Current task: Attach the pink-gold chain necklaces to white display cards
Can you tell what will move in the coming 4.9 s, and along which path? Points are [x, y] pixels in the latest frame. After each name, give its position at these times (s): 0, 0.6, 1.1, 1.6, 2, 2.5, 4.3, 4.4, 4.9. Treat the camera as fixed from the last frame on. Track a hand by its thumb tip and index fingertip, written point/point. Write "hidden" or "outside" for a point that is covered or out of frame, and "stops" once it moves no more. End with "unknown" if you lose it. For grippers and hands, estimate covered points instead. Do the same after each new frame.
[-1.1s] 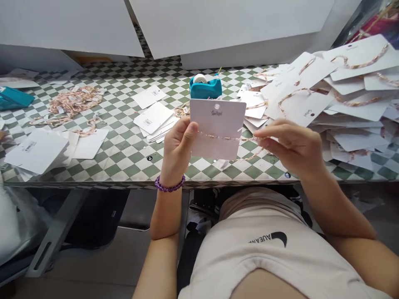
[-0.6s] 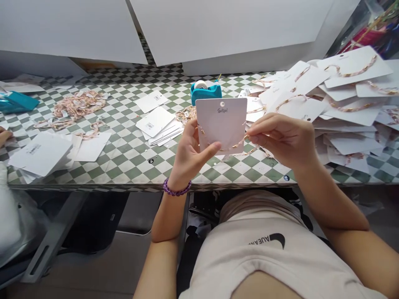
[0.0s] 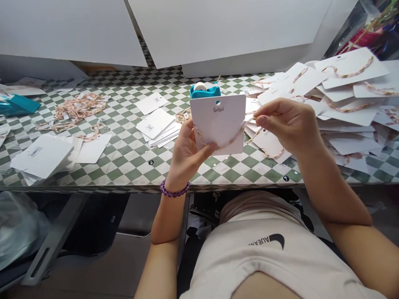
white display card: [218, 125] [218, 124] [223, 126] [227, 129] [223, 128] [226, 128] [271, 160] [267, 160] [232, 156]
pink-gold chain necklace: [228, 144] [227, 144] [229, 145] [231, 144] [230, 146] [230, 150] [264, 162] [260, 158] [233, 161]
left hand: [218, 148]/[207, 116] [216, 147]/[207, 116] [222, 147]/[212, 121] [223, 146]/[216, 128] [223, 145]/[215, 126] [222, 145]/[215, 125] [264, 149]/[282, 158] [261, 144]/[281, 137] [230, 146]/[219, 150]
right hand: [256, 120]/[255, 118] [250, 116]/[246, 120] [253, 110]/[248, 122] [251, 114]/[246, 123] [249, 115]/[242, 119] [249, 124]/[243, 130] [280, 140]/[247, 142] [279, 141]/[251, 143] [242, 157]/[238, 146]

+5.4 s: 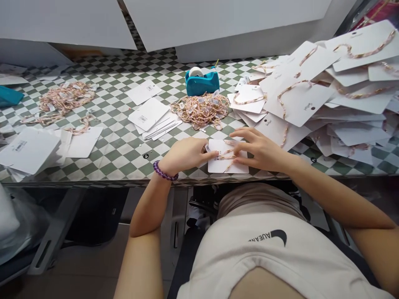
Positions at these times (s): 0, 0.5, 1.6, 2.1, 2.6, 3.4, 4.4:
left hand: [218, 153]/[199, 157] [235, 161]/[237, 136] [212, 160]/[210, 147] [211, 150]/[203, 152] [232, 146]/[223, 152] [227, 157]/[225, 154] [226, 154]/[223, 157]
right hand: [234, 162]/[234, 156] [235, 162]/[234, 158] [237, 159]/[229, 159] [237, 159]/[227, 154] [235, 158]/[236, 126] [236, 159]/[229, 156] [202, 69]/[204, 63]

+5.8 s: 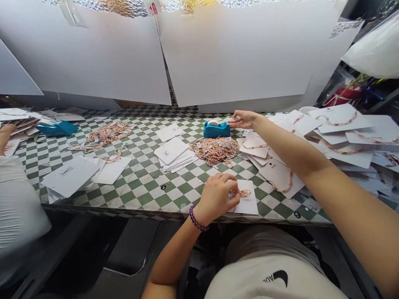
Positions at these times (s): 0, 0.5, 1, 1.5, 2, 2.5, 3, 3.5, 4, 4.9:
piece of clear tape: [228, 121] [232, 127] [239, 123] [243, 193] [244, 192] hidden hidden hidden hidden hidden
right hand: [233, 119]/[233, 117] [231, 127]/[233, 124] [243, 128]/[248, 126] [248, 192]/[250, 193] [248, 190]/[255, 194] [249, 198]/[251, 205] [243, 197]/[245, 200] [242, 194]/[245, 196] [242, 195]/[244, 195] [242, 188]/[244, 188]

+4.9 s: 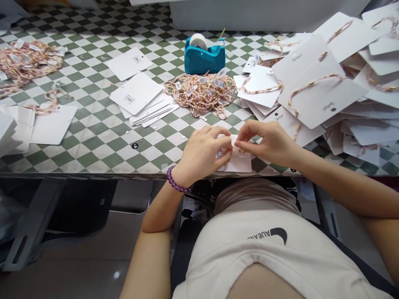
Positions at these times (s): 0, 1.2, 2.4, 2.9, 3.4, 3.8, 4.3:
white display card: [235, 155] [234, 155] [238, 156] [253, 162] [251, 164] stops
pink-gold chain necklace: [234, 150] [230, 153] [237, 158] [248, 164] [246, 167] [246, 167] [245, 164]
left hand: [229, 150]/[228, 152] [230, 150]/[227, 148] [234, 152]/[235, 132] [241, 154]/[240, 145] [243, 160]/[238, 156] [243, 164]/[232, 161] [248, 161]/[237, 159]
right hand: [237, 144]/[240, 143] [233, 154]/[233, 150] [249, 163]/[255, 150] [253, 164]/[247, 161] [250, 164]/[253, 166] [249, 164]/[252, 169] [247, 167]/[243, 162]

